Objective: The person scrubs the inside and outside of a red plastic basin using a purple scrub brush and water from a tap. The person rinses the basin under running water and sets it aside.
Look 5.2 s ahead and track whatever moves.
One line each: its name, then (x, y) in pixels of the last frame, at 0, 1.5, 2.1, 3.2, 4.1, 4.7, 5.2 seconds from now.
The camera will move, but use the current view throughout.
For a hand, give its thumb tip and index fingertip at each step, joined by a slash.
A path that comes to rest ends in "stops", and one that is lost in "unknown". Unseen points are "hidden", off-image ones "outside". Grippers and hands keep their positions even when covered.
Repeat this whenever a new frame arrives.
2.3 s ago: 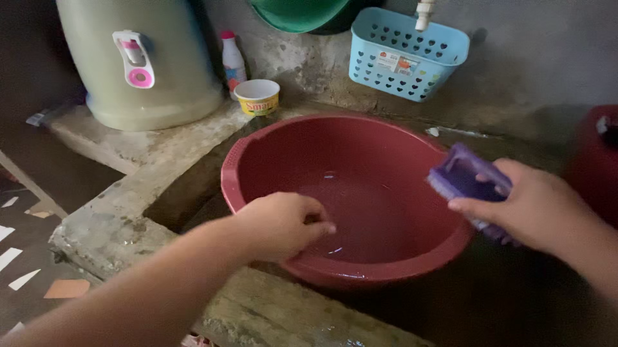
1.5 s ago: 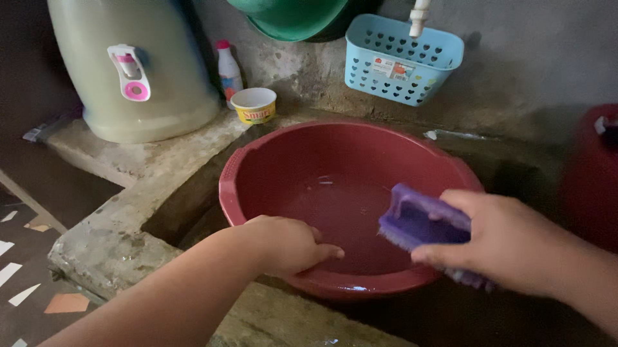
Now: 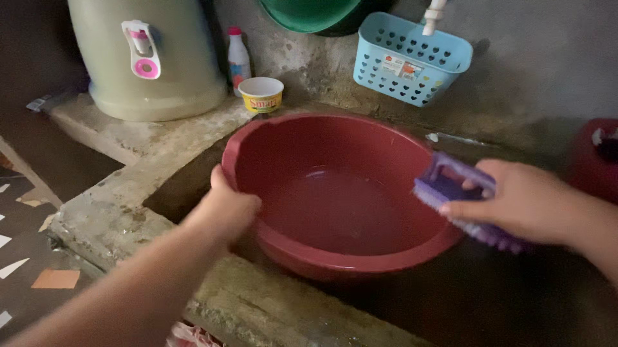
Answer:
purple scrub brush: (468, 202) (450, 231) (451, 231) (458, 186) (466, 198) (477, 191) (473, 223)
left hand: (255, 203)/(220, 164) (346, 305)/(312, 277) (353, 286)/(303, 281) (425, 300)/(395, 273) (316, 263)/(294, 249) (344, 228)/(315, 222) (243, 176)/(224, 141)
right hand: (445, 210)/(468, 197) (429, 244)/(435, 218) (433, 243)/(438, 213) (439, 200)/(470, 180) (444, 213)/(469, 198) (453, 195)/(471, 186) (481, 196)/(459, 210)

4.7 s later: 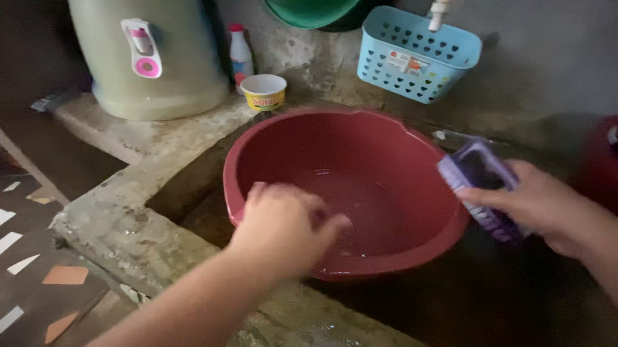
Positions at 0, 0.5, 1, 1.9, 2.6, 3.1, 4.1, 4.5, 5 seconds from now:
red plastic basin: (346, 193) (336, 195) (356, 194) (361, 173) (363, 189) (344, 193) (377, 169) (357, 153) (367, 157)
purple scrub brush: (483, 190) (479, 222) (503, 186) (424, 20) (548, 126) (487, 232) (414, 273) (442, 263) (338, 219)
left hand: (346, 227)/(318, 220) (246, 174)/(227, 138) (245, 184)/(242, 162) (283, 231)/(272, 238) (254, 186)/(264, 189) (253, 123)/(253, 129) (328, 177)/(302, 121) (285, 140)/(272, 92) (288, 140)/(279, 98)
right hand: (459, 194)/(476, 184) (487, 195)/(464, 209) (509, 149)/(490, 160) outside (567, 84)/(521, 107) (481, 201)/(464, 216) (424, 246)/(414, 264) (426, 226)/(428, 261) (330, 233)/(346, 207)

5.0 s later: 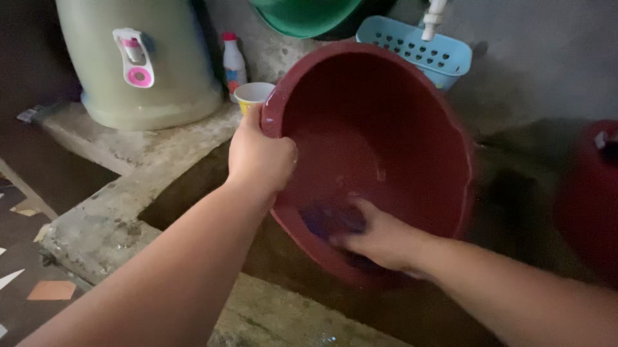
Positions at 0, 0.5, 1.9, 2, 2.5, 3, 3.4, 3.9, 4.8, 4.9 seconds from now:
red plastic basin: (367, 162) (364, 161) (351, 168) (347, 178) (329, 181) (336, 169) (337, 168) (336, 167) (362, 155) (361, 158)
purple scrub brush: (336, 224) (340, 231) (346, 234) (324, 216) (290, 190) (366, 230) (357, 229) (344, 228) (306, 225) (304, 226)
left hand: (286, 145)/(275, 103) (282, 147)/(261, 90) (284, 158)/(230, 137) (300, 187)/(231, 155) (239, 148)/(220, 104) (261, 123)/(242, 69) (260, 122)/(241, 70) (264, 112)/(247, 64) (280, 190)/(254, 152) (276, 195)/(256, 162)
right hand: (329, 238)/(344, 212) (342, 250)/(351, 210) (355, 278)/(341, 233) (334, 271)/(325, 228) (267, 209)/(284, 203) (382, 244)/(382, 230) (313, 223)/(305, 235) (324, 210)/(323, 231) (281, 260)/(295, 223) (281, 262)/(297, 226)

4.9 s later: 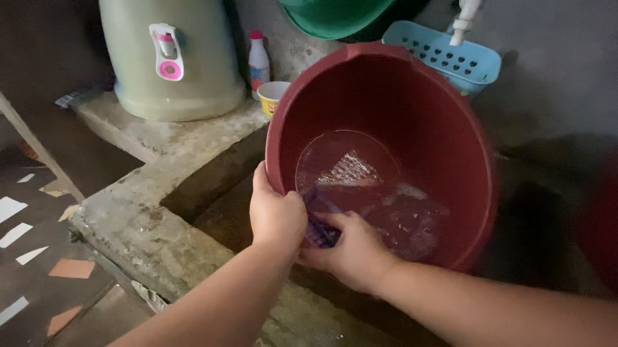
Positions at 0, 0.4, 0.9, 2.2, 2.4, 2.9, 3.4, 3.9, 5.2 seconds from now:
red plastic basin: (382, 161) (388, 172) (390, 170) (369, 167) (370, 163) (353, 175) (374, 166) (379, 164) (359, 165)
purple scrub brush: (321, 224) (381, 240) (331, 223) (367, 242) (367, 238) (332, 243) (323, 205) (326, 206) (353, 239)
left hand: (295, 191)/(278, 157) (294, 185)/(280, 147) (296, 183)/(285, 148) (283, 185)/(268, 155) (286, 184)/(272, 154) (271, 132)/(272, 105) (322, 168)/(301, 122) (304, 163)/(298, 116) (277, 164)/(264, 130)
right hand: (296, 257)/(313, 223) (407, 260)/(397, 248) (328, 239)/(333, 239) (375, 256)/(379, 238) (363, 289)/(377, 246) (331, 296)/(335, 242) (285, 228)/(292, 207) (312, 219)/(308, 215) (359, 257)/(359, 246)

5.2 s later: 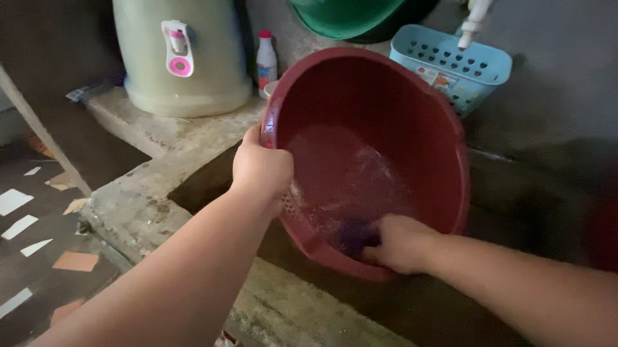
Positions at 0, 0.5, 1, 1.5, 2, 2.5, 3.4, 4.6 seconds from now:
red plastic basin: (365, 164) (366, 165) (386, 167) (397, 169) (395, 173) (382, 169) (384, 171) (407, 183)
purple scrub brush: (357, 238) (372, 245) (348, 241) (347, 204) (407, 222) (344, 228) (379, 245) (409, 237)
left hand: (284, 161)/(273, 127) (281, 158)/(270, 119) (311, 135)/(310, 109) (319, 160)/(312, 122) (315, 160)/(309, 124) (304, 164)/(295, 130) (302, 162)/(292, 130) (329, 147)/(334, 85)
right hand: (363, 256)/(363, 245) (377, 304)/(382, 246) (343, 288)/(365, 243) (330, 225)/(336, 222) (430, 246)/(425, 237) (351, 246)/(342, 239) (393, 307)/(384, 244) (430, 246)/(433, 235)

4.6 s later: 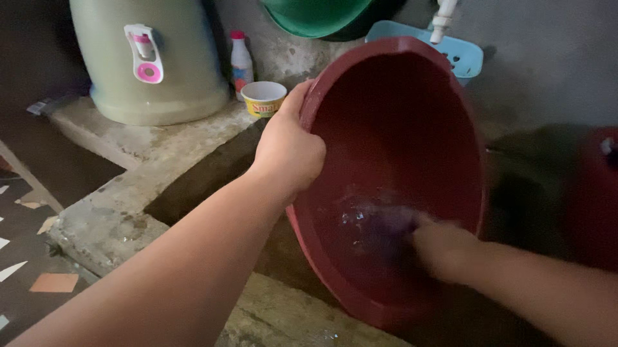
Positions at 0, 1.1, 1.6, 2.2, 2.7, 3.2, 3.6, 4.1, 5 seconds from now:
red plastic basin: (388, 178) (366, 170) (369, 169) (372, 181) (369, 182) (372, 178) (371, 177) (372, 172) (364, 172)
purple scrub brush: (394, 231) (351, 243) (359, 247) (334, 199) (388, 229) (339, 220) (373, 250) (366, 251) (336, 224)
left hand: (308, 147)/(309, 83) (290, 148)/(278, 89) (288, 143)/(285, 104) (301, 132)/(289, 71) (292, 121)/(290, 67) (299, 106)/(296, 63) (294, 105)/(294, 64) (302, 87)/(299, 84) (284, 134)/(266, 83)
right hand: (415, 239)/(418, 227) (365, 258)/(370, 249) (363, 309)/(353, 246) (307, 207)/(309, 221) (418, 248)/(405, 247) (319, 196)/(309, 213) (387, 270)/(388, 270) (362, 299)/(343, 248) (340, 224)/(341, 246)

